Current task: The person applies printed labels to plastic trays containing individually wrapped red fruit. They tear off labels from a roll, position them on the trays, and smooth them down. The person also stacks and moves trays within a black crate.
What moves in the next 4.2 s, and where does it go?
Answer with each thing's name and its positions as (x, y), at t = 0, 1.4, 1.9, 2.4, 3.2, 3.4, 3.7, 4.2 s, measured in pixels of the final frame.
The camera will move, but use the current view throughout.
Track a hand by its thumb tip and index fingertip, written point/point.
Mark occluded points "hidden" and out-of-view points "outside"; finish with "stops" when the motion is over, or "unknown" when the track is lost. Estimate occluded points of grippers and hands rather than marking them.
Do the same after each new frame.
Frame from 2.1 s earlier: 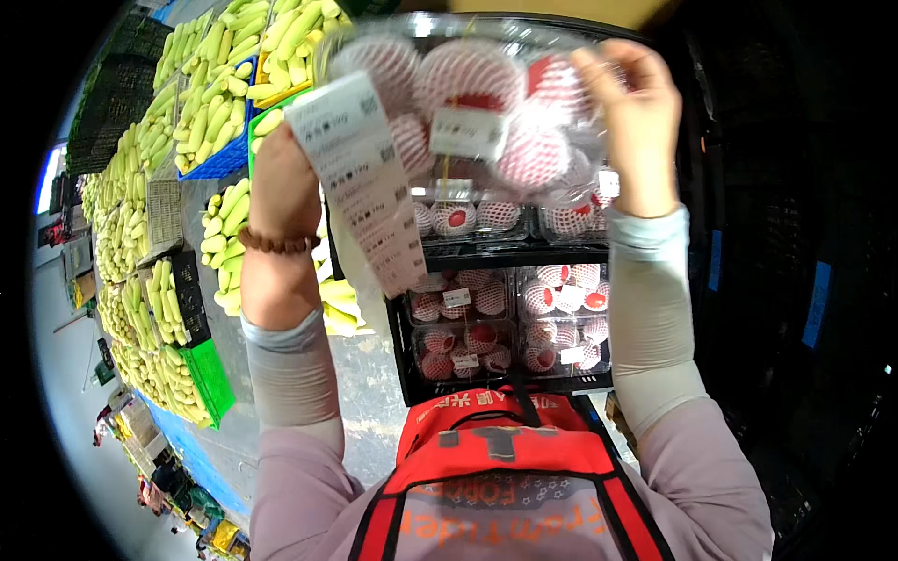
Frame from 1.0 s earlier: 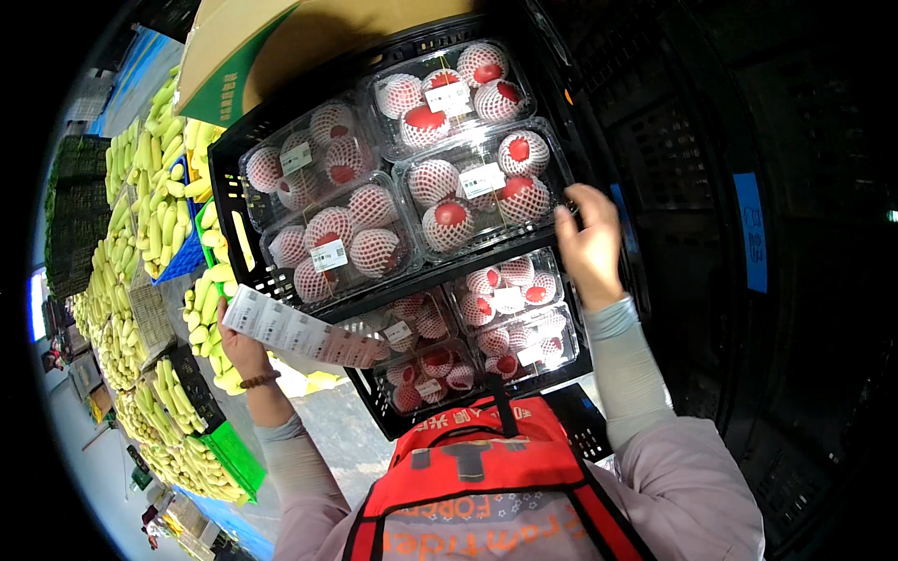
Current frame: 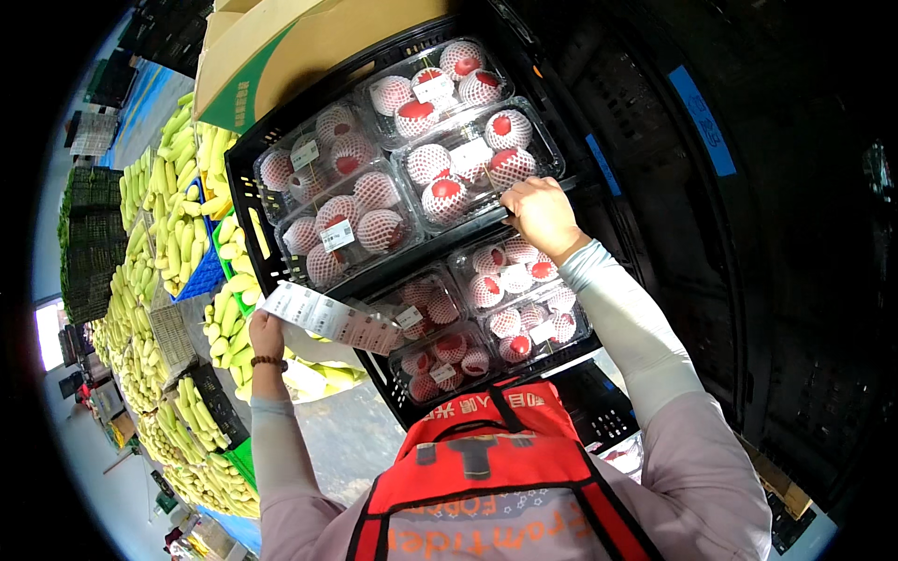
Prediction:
clear plastic tray of netted red fruit: (344, 229) (369, 332) (428, 396) (422, 397) stops
long white strip of printed labels: (330, 318) (212, 443) (246, 385) (303, 379) (266, 426) (267, 434) (273, 433) (242, 436)
black plastic crate of fruit trays: (400, 157) (393, 263) (456, 332) (461, 328) (436, 363) (431, 367) (429, 359) (444, 349)
left hand: (274, 310)/(276, 305) (184, 482)/(188, 472) (230, 390)/(234, 380) (298, 383)/(300, 371) (236, 433)/(239, 428) (242, 444)/(244, 438) (251, 441)/(254, 437) (216, 442)/(217, 436)
right hand: (509, 219)/(512, 209) (468, 382)/(476, 366) (515, 440)/(522, 430) (499, 432)/(503, 426) (446, 449)/(443, 445) (448, 451)/(446, 448) (450, 448)/(444, 444) (449, 440)/(448, 432)

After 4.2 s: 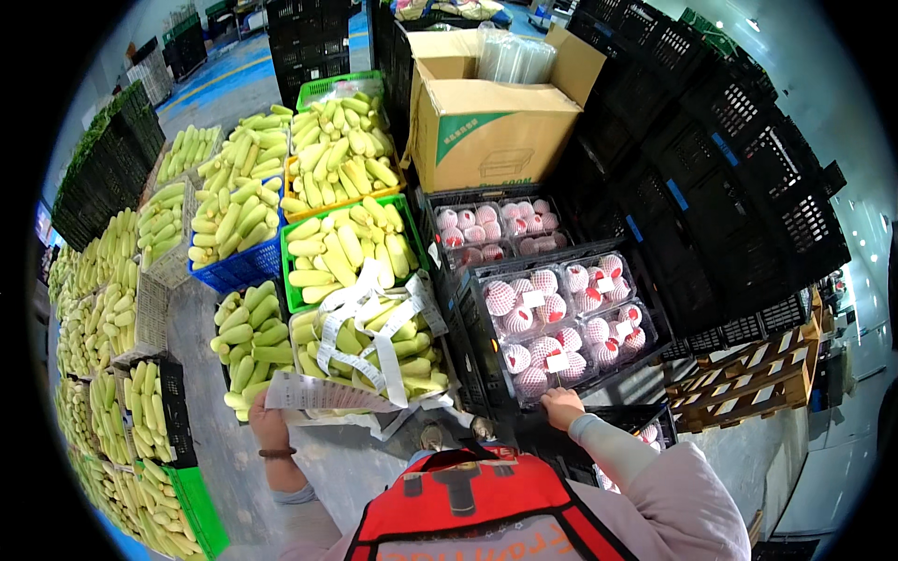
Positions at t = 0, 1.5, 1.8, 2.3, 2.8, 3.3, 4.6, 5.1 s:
long white strip of printed labels: (323, 394) (355, 430) (368, 407) (453, 412) (444, 222) (481, 339) (427, 371) (263, 333)
left hand: (273, 393)/(277, 387) (354, 419)/(334, 415) (349, 361)/(337, 358) (287, 282)/(289, 276) outside (428, 312)/(441, 274) (422, 363)/(423, 357) (174, 290)/(176, 272)
right hand: (548, 414)/(548, 405) (406, 451)/(387, 406) (388, 418)/(374, 409) (610, 515)/(591, 504) (565, 408)/(553, 401) (506, 369)/(492, 362) (445, 378)/(440, 380) (405, 397)/(407, 378)

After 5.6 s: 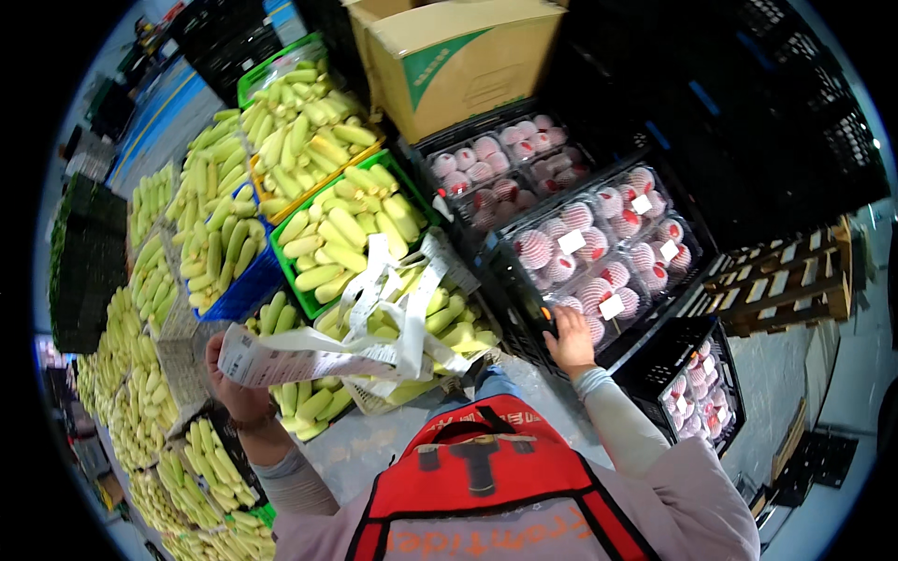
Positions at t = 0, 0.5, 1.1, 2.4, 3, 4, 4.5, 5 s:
long white strip of printed labels: (302, 360) (395, 326) (463, 295) (472, 202) (488, 223) (511, 245) (509, 249) (461, 245)
small white printed label: hidden hidden hidden (487, 167) (528, 144) (506, 202) (499, 214) (501, 202)
left hand: (239, 352)/(227, 333) (376, 291)/(373, 280) (464, 274)/(464, 266) (477, 170)/(481, 161) (480, 198)/(481, 192) (518, 218)/(519, 216) (508, 229)/(509, 229) (466, 212)/(466, 208)
right hand: (549, 334)/(556, 308) (547, 330)/(555, 309) (492, 277)/(487, 260) (494, 174)/(495, 163) (540, 147)/(542, 147) (509, 201)/(508, 198) (500, 211)/(501, 205) (500, 191)/(504, 184)

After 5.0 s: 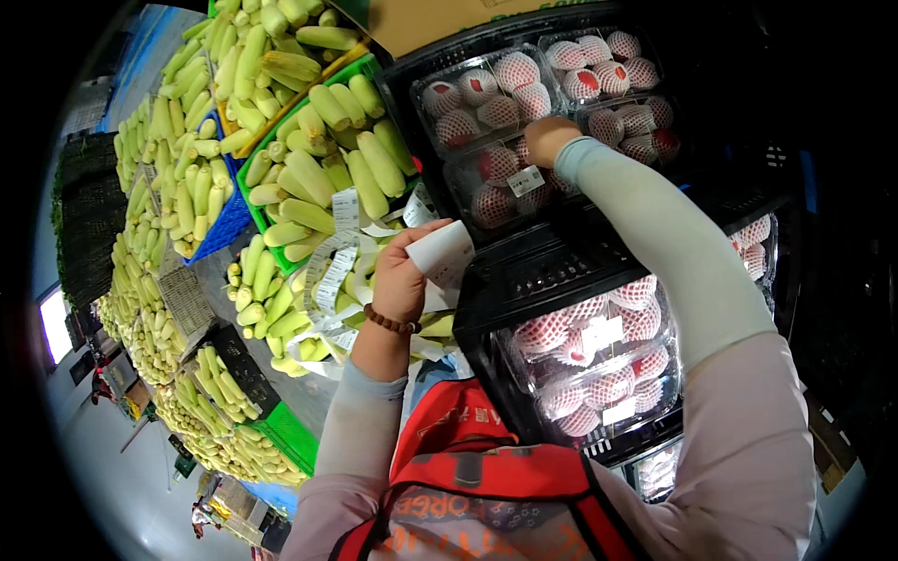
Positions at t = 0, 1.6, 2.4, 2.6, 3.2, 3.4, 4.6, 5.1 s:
long white strip of printed labels: (443, 255) (428, 276) (472, 223) (485, 221) (475, 208) (465, 232) stops
left hand: (438, 244)/(441, 232) (426, 271)/(417, 266) (411, 367)/(406, 351) (400, 399)/(397, 393) (403, 413)/(403, 408) (395, 415)/(394, 410) outside outside
right hand: (527, 157)/(537, 143) (447, 294)/(442, 274) (511, 158)/(515, 140) (522, 150)/(528, 129) (486, 119)/(511, 92) (501, 97)/(522, 85) (458, 495)/(464, 484) (450, 496)/(457, 484)

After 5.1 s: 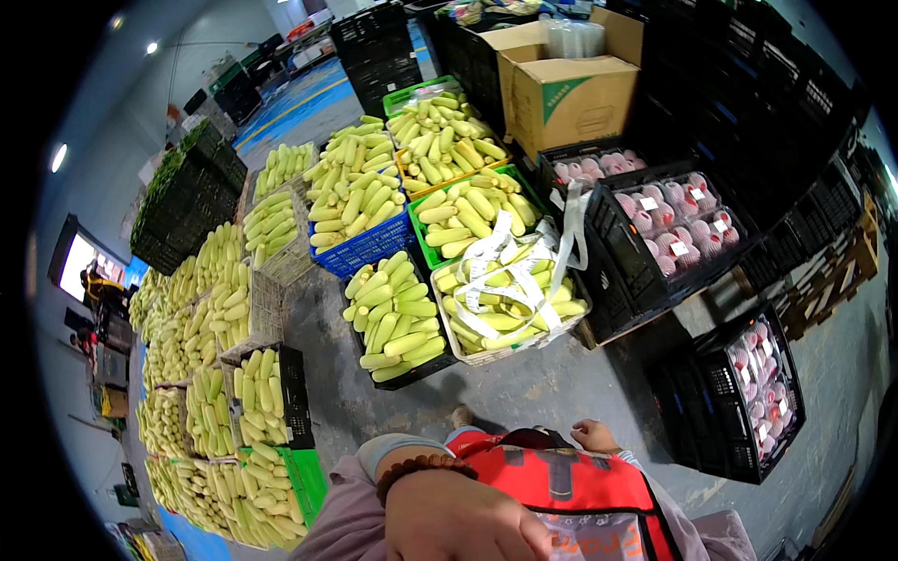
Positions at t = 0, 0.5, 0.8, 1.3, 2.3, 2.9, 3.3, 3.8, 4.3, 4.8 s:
long white strip of printed labels: (572, 231) (572, 231) (572, 231) (572, 231) (572, 231) (559, 210) (565, 169) (644, 237) (719, 275) (696, 232)
left hand: outside (180, 432)/(169, 418) (165, 386)/(155, 377) (184, 374)/(219, 455) (568, 181)/(566, 186) (567, 194)/(556, 198) (563, 139)/(573, 143) (670, 200)/(670, 199) (753, 267)/(748, 245) (713, 192)/(713, 188)
right hand: (573, 433)/(576, 428) (481, 409)/(489, 406) (473, 408)/(483, 404) (522, 423)/(529, 422) (613, 451)/(608, 455) (620, 429)/(614, 437) (631, 402)/(626, 408) (686, 288)/(686, 291) (755, 274)/(752, 272) (782, 257)/(782, 249)

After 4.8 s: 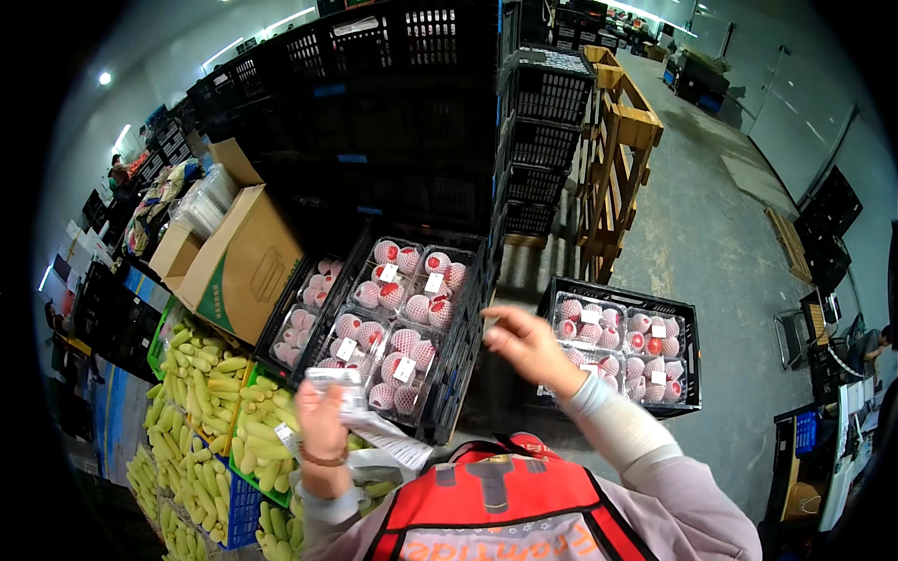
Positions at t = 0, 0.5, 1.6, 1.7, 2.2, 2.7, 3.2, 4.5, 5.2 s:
long white strip of printed labels: (368, 421) (328, 421) (316, 443) (315, 442) (317, 415) (284, 385) (304, 364) (385, 232) (320, 239)
black plastic crate with blue tag: (386, 49) (386, 49) (396, 48) (396, 44) (390, 48) (418, 58) (426, 54) (401, 52) (363, 93)
left hand: (335, 385)/(333, 373) (275, 388)/(280, 380) (249, 435)/(244, 423) (251, 433)/(248, 423) (268, 392)/(269, 387) (216, 353)/(217, 361) (240, 334)/(240, 330) (358, 208)/(362, 190) (277, 212)/(301, 175)
right hand: (491, 334)/(487, 315) (553, 401)/(565, 395) (520, 12)/(517, 12) (515, 6)/(513, 3) outside (551, 4)/(538, 1) (534, 13)/(529, 7) (481, 23)/outside (393, 43)/(406, 16)

